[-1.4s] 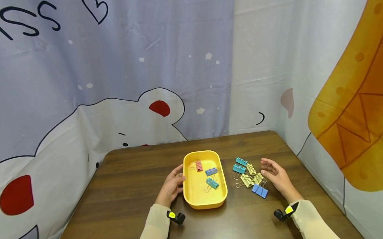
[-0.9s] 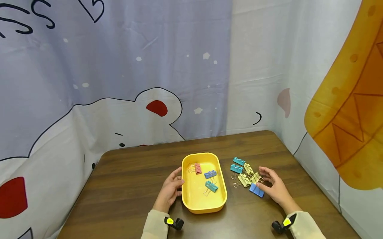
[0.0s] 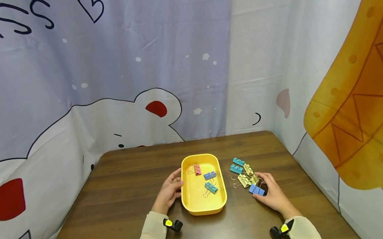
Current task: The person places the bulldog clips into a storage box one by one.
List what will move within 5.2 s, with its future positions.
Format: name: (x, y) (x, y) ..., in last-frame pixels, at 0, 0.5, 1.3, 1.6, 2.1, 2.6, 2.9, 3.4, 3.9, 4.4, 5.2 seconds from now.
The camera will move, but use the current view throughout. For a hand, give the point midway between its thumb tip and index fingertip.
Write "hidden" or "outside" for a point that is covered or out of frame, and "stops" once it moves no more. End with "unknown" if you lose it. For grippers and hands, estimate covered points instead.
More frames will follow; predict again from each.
large blue binder clip: (257, 191) (257, 189) (258, 190) (257, 187) (248, 175) (249, 172) (244, 169) (229, 164) (216, 163) (210, 164) (206, 172)
right hand: (252, 183) (253, 183) (253, 182) (253, 179) (247, 169) (247, 165) (242, 162) (227, 157) (214, 156) (206, 157) (216, 153)

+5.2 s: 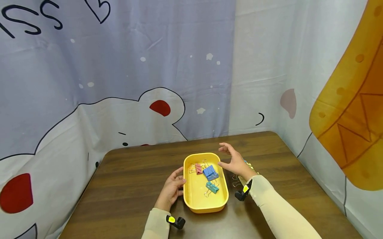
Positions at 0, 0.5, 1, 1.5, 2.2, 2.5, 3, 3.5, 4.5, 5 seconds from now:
yellow binder clip: (255, 178) (255, 178) (255, 178) (255, 178) (256, 178) (257, 177) (260, 176) (264, 171) (231, 159) (217, 160)
right hand: (218, 153) (239, 151) (254, 160) (253, 168) (252, 171) (252, 171) (255, 170) (258, 164) (226, 153) (214, 153)

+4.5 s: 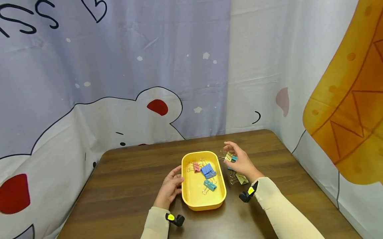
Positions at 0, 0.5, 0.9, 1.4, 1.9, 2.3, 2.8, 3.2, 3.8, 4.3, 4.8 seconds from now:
yellow binder clip: (229, 157) (214, 158) (216, 174) stops
yellow binder clip: (247, 166) (247, 166) (247, 166) (247, 166) (247, 166) (247, 166) (246, 165) (247, 166) (249, 165) (248, 160) (235, 153)
right hand: (223, 151) (211, 151) (215, 149) (233, 147) (243, 154) (243, 159) (242, 160) (243, 161) (247, 158) (245, 154) (233, 147)

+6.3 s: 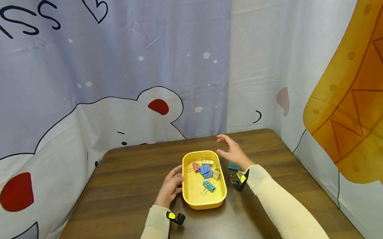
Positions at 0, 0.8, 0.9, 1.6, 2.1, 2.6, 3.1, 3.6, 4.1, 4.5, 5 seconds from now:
teal binder clip: (237, 158) (237, 158) (237, 158) (238, 157) (237, 157) (238, 156) (240, 153) (239, 148) (233, 147) (231, 144) (223, 144)
teal binder clip: (233, 167) (233, 167) (233, 167) (233, 167) (233, 167) (233, 167) (236, 163) (234, 159) (230, 159) (230, 171) (230, 171)
right hand: (217, 143) (233, 144) (234, 145) (234, 153) (234, 154) (236, 153) (238, 149) (237, 145) (229, 144) (227, 142) (218, 142)

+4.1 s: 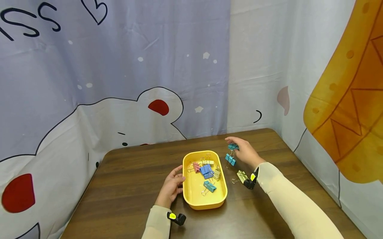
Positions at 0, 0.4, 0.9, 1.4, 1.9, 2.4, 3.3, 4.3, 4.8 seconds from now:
teal binder clip: (233, 147) (231, 144) (223, 144) (215, 149) (215, 166) stops
teal binder clip: (230, 159) (231, 171) stops
right hand: (230, 144) (227, 142) (219, 142) (210, 146) (206, 151) (216, 147) (226, 161) (226, 162) (228, 159)

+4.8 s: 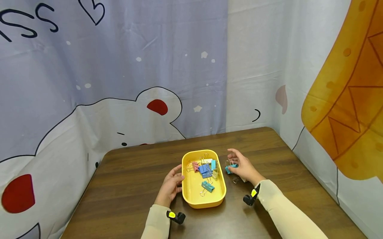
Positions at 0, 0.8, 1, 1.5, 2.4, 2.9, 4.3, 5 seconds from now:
teal binder clip: (231, 169) (224, 158) (220, 156) (209, 159) (198, 176) stops
right hand: (227, 158) (220, 149) (215, 147) (204, 149) (201, 151) (217, 153) (240, 172) (240, 165)

